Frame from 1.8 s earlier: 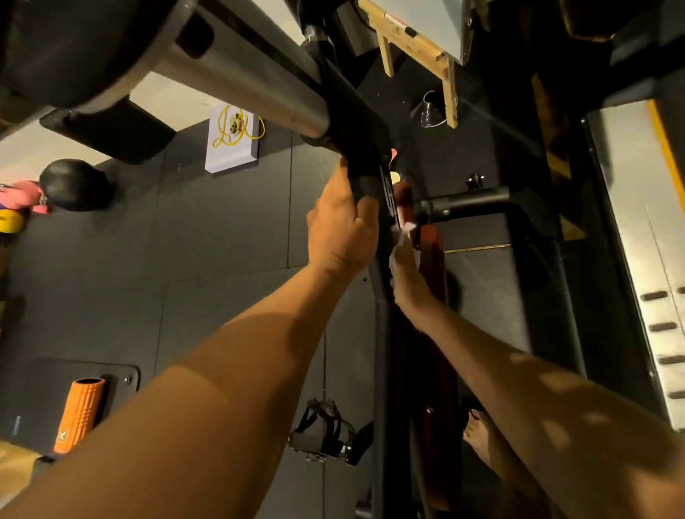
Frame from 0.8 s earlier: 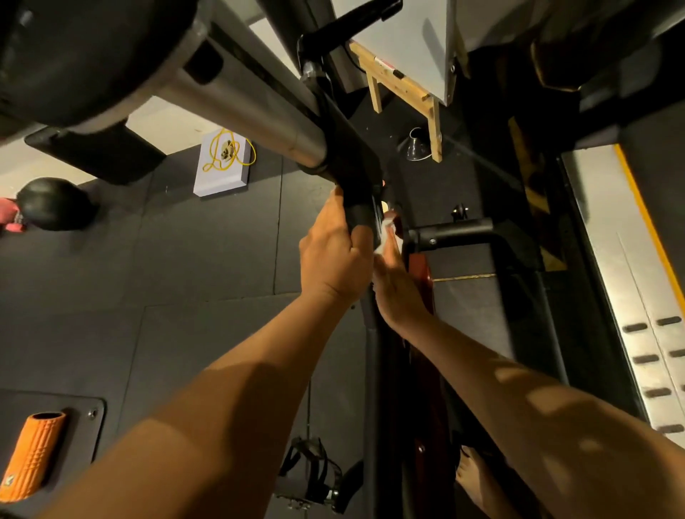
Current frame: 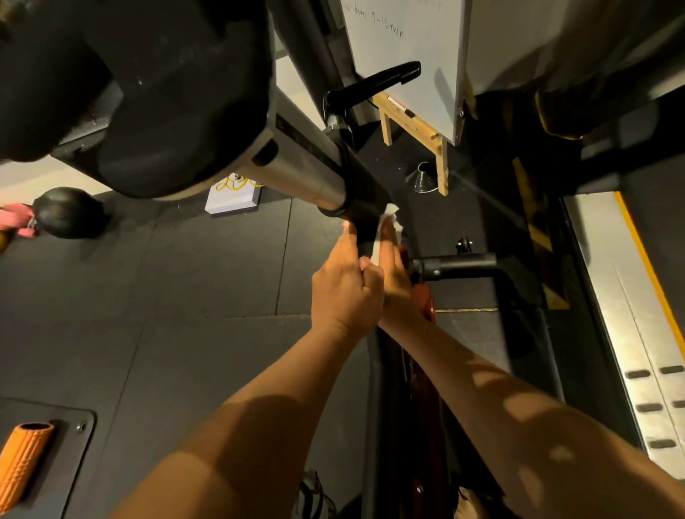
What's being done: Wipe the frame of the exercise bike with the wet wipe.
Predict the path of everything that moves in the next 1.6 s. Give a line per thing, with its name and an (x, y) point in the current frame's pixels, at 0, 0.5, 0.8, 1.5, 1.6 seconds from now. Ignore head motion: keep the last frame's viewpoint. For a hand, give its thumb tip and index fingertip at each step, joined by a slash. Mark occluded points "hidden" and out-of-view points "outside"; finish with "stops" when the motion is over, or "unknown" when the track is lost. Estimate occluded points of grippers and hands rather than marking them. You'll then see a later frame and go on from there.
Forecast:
white wet wipe: (396, 304) (396, 326) (386, 231) (388, 352) (385, 353)

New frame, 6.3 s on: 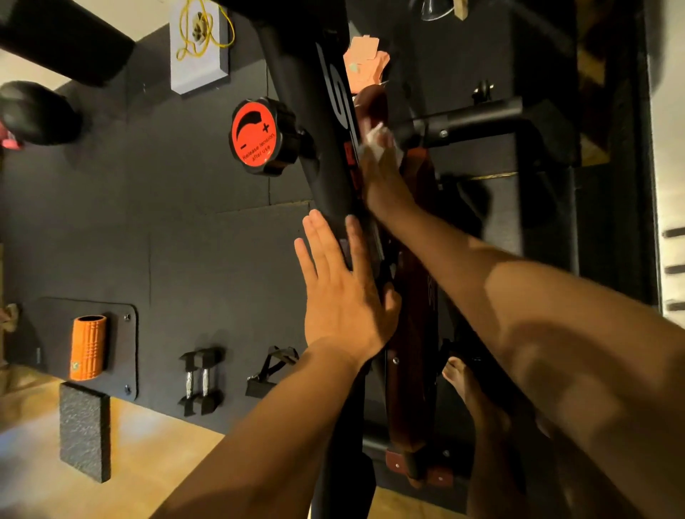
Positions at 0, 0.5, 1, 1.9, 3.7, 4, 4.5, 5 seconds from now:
white wet wipe: (379, 141) (391, 236) (381, 266) hidden (357, 438) (420, 265) (414, 257) (409, 250)
left hand: (383, 283)/(335, 219) (376, 288)/(381, 261) (370, 276)/(371, 240) (376, 279)/(357, 271) (335, 288)/(311, 294) (365, 273)/(347, 269) (371, 275)/(367, 256) (367, 279)/(364, 261)
right hand: (352, 150)/(376, 130) (372, 250)/(365, 242) (376, 273)/(368, 261) unknown

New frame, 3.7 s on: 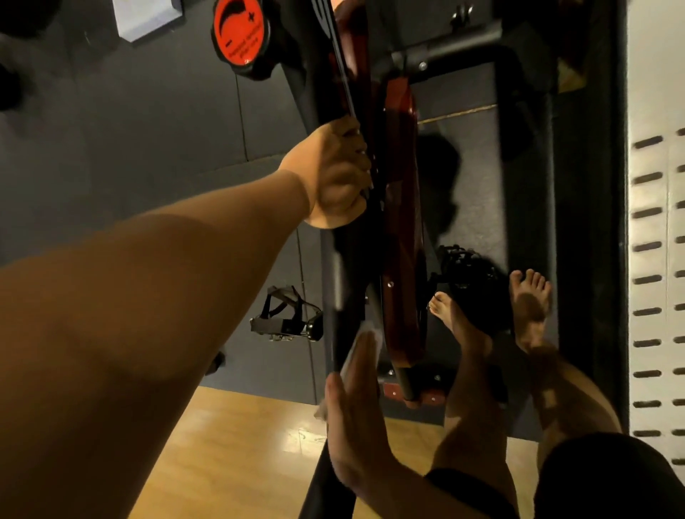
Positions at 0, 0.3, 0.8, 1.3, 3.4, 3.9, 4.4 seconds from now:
white wet wipe: (364, 337) (410, 185) (404, 180) (398, 176) (370, 60) (369, 43) (368, 26)
left hand: (329, 217)/(305, 228) (358, 193)/(339, 197) (364, 194)/(358, 182) (361, 198)/(356, 186) (380, 30)/(367, 6) (380, 14)/(373, 19) (394, 28)/(379, 13)
right hand: (348, 354)/(378, 310) (408, 201)/(406, 183) unknown

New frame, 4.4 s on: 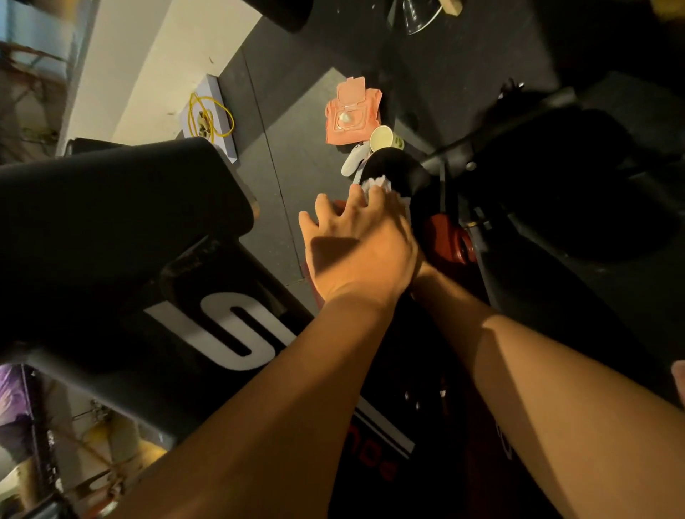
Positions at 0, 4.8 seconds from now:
white wet wipe: (378, 187) (401, 157)
left hand: (401, 215)/(379, 193) (534, 385)/(460, 309)
right hand: (381, 229)/(384, 226) (408, 155)/(410, 159)

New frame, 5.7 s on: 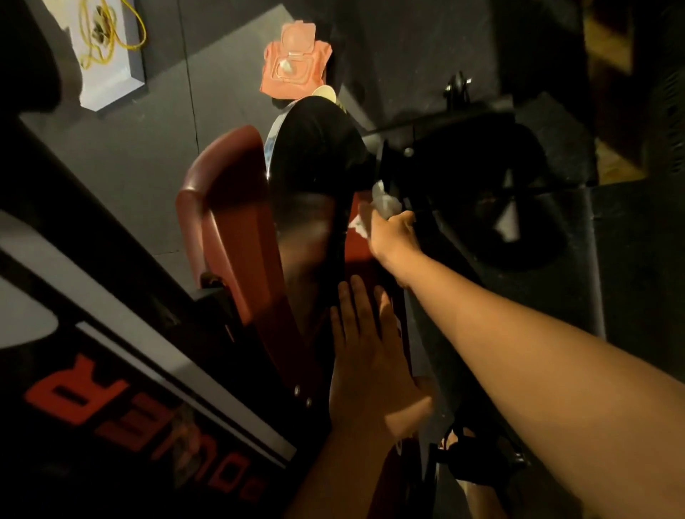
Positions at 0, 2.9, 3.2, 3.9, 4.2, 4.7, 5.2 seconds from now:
white wet wipe: (376, 208) hidden (390, 409) (374, 282) (367, 232) (399, 399) (392, 295)
left hand: (435, 369)/(379, 291) (416, 213)/(383, 181) (408, 326)/(374, 273) (430, 332)/(389, 269) (419, 322)/(379, 266) (425, 324)/(382, 267) (428, 328)/(385, 269)

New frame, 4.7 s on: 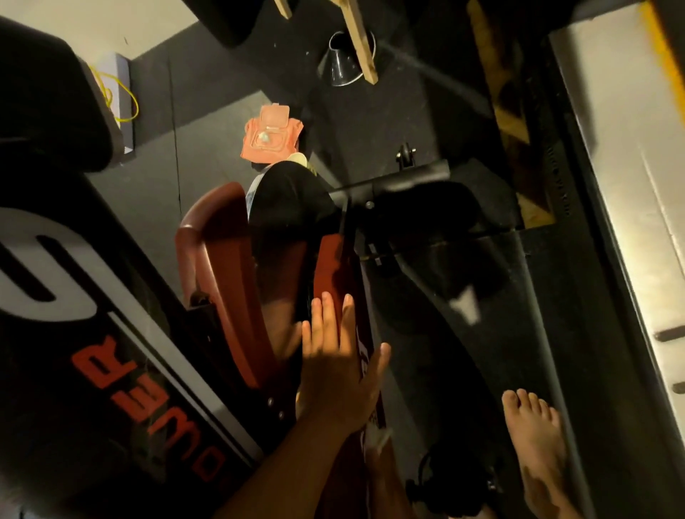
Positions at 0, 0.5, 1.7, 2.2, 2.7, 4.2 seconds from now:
white wet wipe: (376, 439) (364, 333) hidden hidden (366, 449) (362, 400)

